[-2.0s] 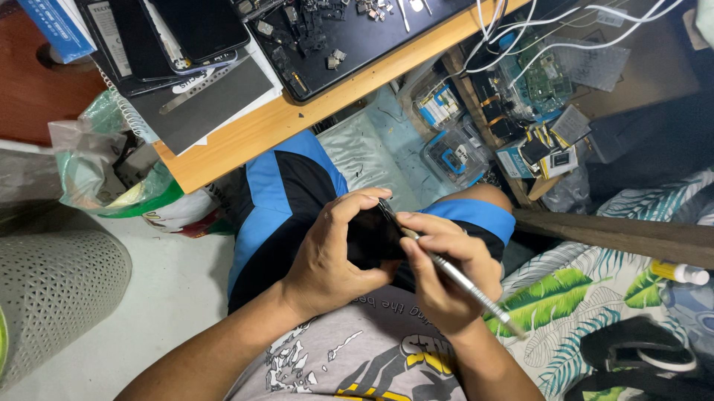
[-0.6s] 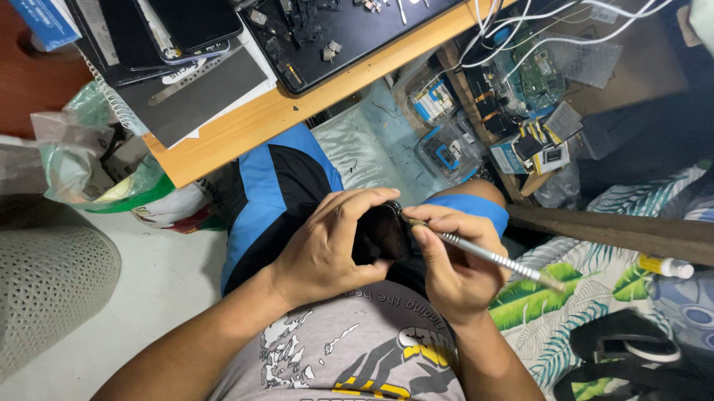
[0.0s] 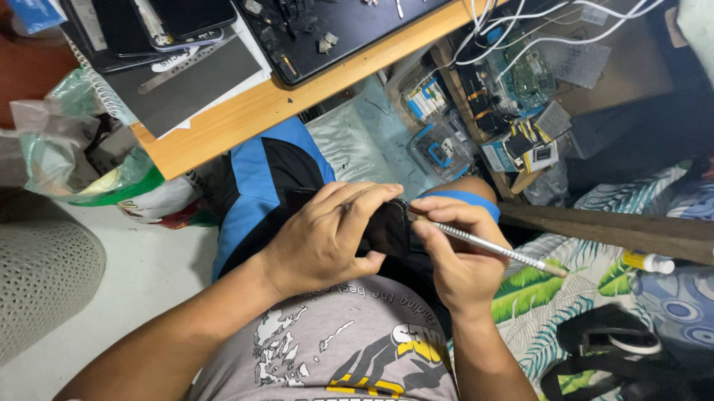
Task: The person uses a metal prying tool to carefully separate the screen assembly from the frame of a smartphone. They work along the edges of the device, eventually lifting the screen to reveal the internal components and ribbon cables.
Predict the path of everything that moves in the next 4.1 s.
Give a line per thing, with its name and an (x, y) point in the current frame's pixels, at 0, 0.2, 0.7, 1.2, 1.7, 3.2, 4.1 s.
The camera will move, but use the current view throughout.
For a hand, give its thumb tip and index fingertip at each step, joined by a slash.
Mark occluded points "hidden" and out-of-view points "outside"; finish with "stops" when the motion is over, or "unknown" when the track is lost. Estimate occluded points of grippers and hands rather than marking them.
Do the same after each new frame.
black smartphone with exposed back: (368, 226) (353, 215) (359, 184) (339, 164) (321, 153) (334, 160) (342, 166)
silver metal prying tool: (486, 245) (490, 243) (492, 237) (471, 244) (441, 288) (443, 301) (430, 306)
left hand: (378, 251)/(392, 188) (381, 249)/(405, 190) (379, 228)/(397, 200) (341, 163)/(363, 127) (338, 163)/(344, 123) (367, 177)/(329, 122) (371, 175)/(326, 113)
right hand: (422, 225)/(437, 217) (415, 220)/(428, 212) (434, 204)/(443, 203) (414, 209)/(423, 208) (388, 229)/(401, 222) (384, 244)/(398, 235) (375, 247)/(389, 240)

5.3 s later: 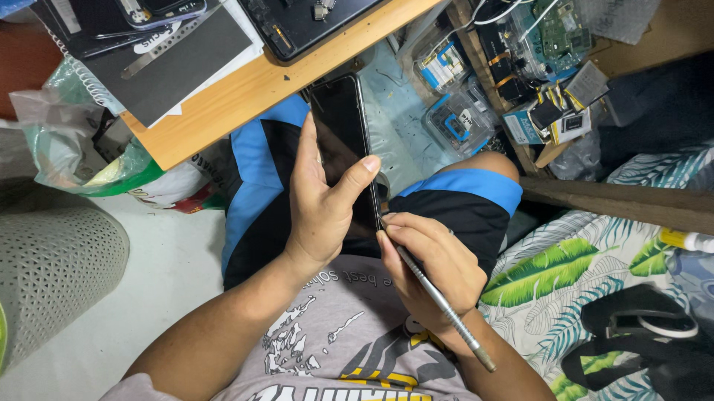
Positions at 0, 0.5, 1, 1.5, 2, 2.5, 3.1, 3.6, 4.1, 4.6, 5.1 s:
black smartphone with exposed back: (346, 154) (346, 154) (349, 155) (351, 156) (351, 156) (352, 156) (355, 159) (356, 161) (362, 167) stops
silver metal prying tool: (435, 296) (433, 289) (433, 294) (433, 290) (436, 287) (434, 283) stops
left hand: (371, 161)/(331, 98) (372, 160)/(340, 100) (375, 161)/(345, 103) (378, 161)/(344, 100) (377, 161)/(336, 100) (378, 158)/(339, 96) (382, 163)/(340, 97) (384, 169)/(339, 100) (386, 171)/(339, 104) stops
right hand: (378, 232)/(394, 225) (378, 226)/(394, 221) (380, 228)/(394, 222) (381, 224)/(397, 218) (383, 222)/(398, 216) (382, 218)/(399, 215) (383, 217)/(399, 214) (385, 217)/(402, 211) stops

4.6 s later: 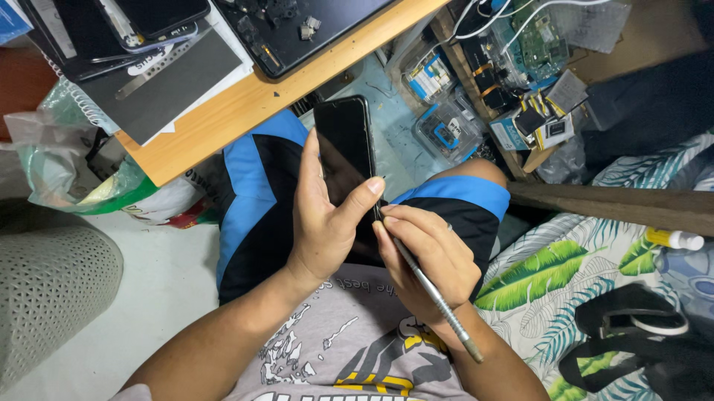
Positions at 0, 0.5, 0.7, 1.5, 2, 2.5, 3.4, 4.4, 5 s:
black smartphone with exposed back: (350, 178) (350, 179) (352, 180) (355, 183) (356, 184) (356, 184) (361, 188) (362, 195) (360, 197)
silver metal prying tool: (430, 288) (428, 287) (431, 288) (434, 288) (441, 284) (451, 274) (443, 283) (460, 276) (454, 271)
left hand: (376, 185)/(330, 121) (378, 185)/(329, 123) (376, 186)/(330, 126) (379, 190)/(333, 131) (380, 192)/(333, 132) (379, 192)/(332, 129) (384, 198)/(337, 134) (390, 235)/(330, 136) (395, 227)/(322, 143)
right hand: (377, 223)/(392, 219) (378, 223)/(393, 218) (378, 225)/(392, 218) (380, 225)/(396, 220) (384, 225)/(398, 218) (388, 224)/(400, 216) (386, 223)/(401, 216) (398, 223)/(410, 217) (396, 218)/(407, 213)

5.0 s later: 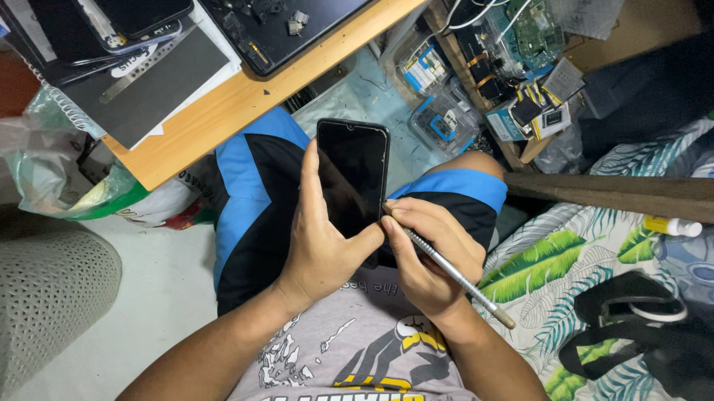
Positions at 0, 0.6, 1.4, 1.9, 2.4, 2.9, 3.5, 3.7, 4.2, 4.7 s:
black smartphone with exposed back: (353, 195) (357, 199) (356, 192) (354, 196) (361, 200) (358, 195) (354, 204) (353, 206) (352, 208) (357, 212)
left hand: (389, 225)/(313, 141) (389, 229)/(321, 145) (386, 229)/(330, 145) (385, 233)/(331, 148) (395, 226)/(331, 146) (392, 220)/(344, 123) (388, 219)/(347, 136) (387, 220)/(347, 139) (387, 221)/(346, 143) (389, 225)/(347, 147)
right hand: (389, 216)/(400, 211) (392, 214)/(406, 208) (398, 211)/(417, 207) (398, 212)/(414, 207) (401, 212)/(416, 207) (393, 215)/(405, 207) stops

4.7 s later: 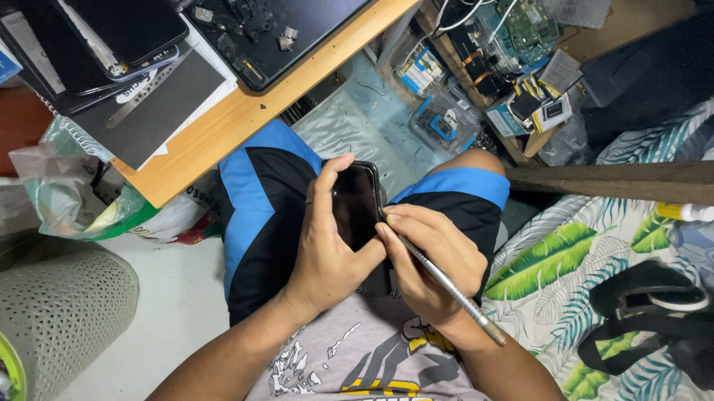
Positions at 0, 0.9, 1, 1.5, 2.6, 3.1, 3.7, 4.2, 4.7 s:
black smartphone with exposed back: (356, 222) (357, 224) (357, 224) (358, 225) (365, 232) (372, 234) (355, 250) (340, 252) (355, 243)
silver metal prying tool: (442, 281) (445, 281) (446, 279) (445, 276) (445, 283) (460, 277) (381, 130) (360, 94) (395, 93)
left hand: (389, 233)/(342, 158) (389, 236)/(346, 160) (389, 237)/(345, 161) (390, 237)/(347, 161) (398, 246)/(360, 171) (398, 255)/(370, 176) (364, 240)/(382, 176) (334, 228)/(388, 207) (364, 239)/(375, 165)
right hand: (383, 223)/(396, 217) (382, 227)/(396, 217) (382, 227)/(396, 217) (382, 225)/(396, 219) (388, 221)/(405, 214) (402, 215)/(416, 207) (376, 177)/(394, 164) (356, 166)/(376, 171) (371, 163)/(376, 160)

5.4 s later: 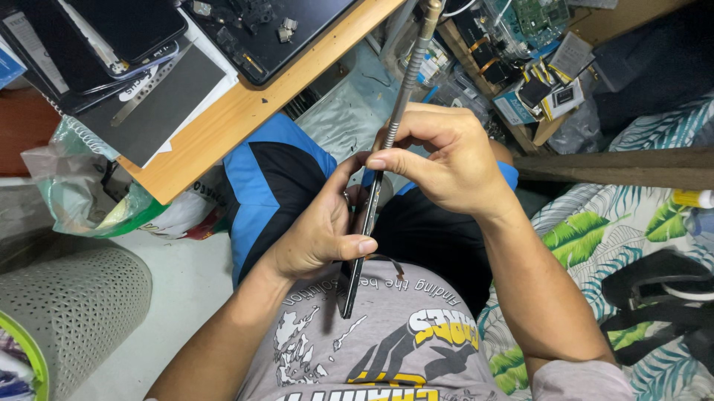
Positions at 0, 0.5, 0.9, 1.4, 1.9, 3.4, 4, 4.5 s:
black smartphone with exposed back: (360, 239) (343, 239) (334, 224) (341, 222) (346, 222) (342, 230) (353, 198) (361, 206)
silver metal prying tool: (405, 89) (364, 79) (353, 77) (363, 83) (365, 85) (350, 82) (471, 180) (474, 204)
left hand: (370, 250)/(373, 152) (336, 223)/(381, 178) (322, 195)/(379, 204) (334, 190)/(379, 199) (336, 186)/(388, 200) (330, 205)/(394, 201) (381, 218)/(348, 154) (388, 228)/(356, 166)
right hand: (374, 162)/(379, 151) (358, 148)/(379, 145) (347, 137)/(369, 144) (358, 135)/(372, 138) (361, 134)/(375, 137) (349, 148)/(366, 149) (399, 177)/(401, 170) (405, 192)/(409, 184)

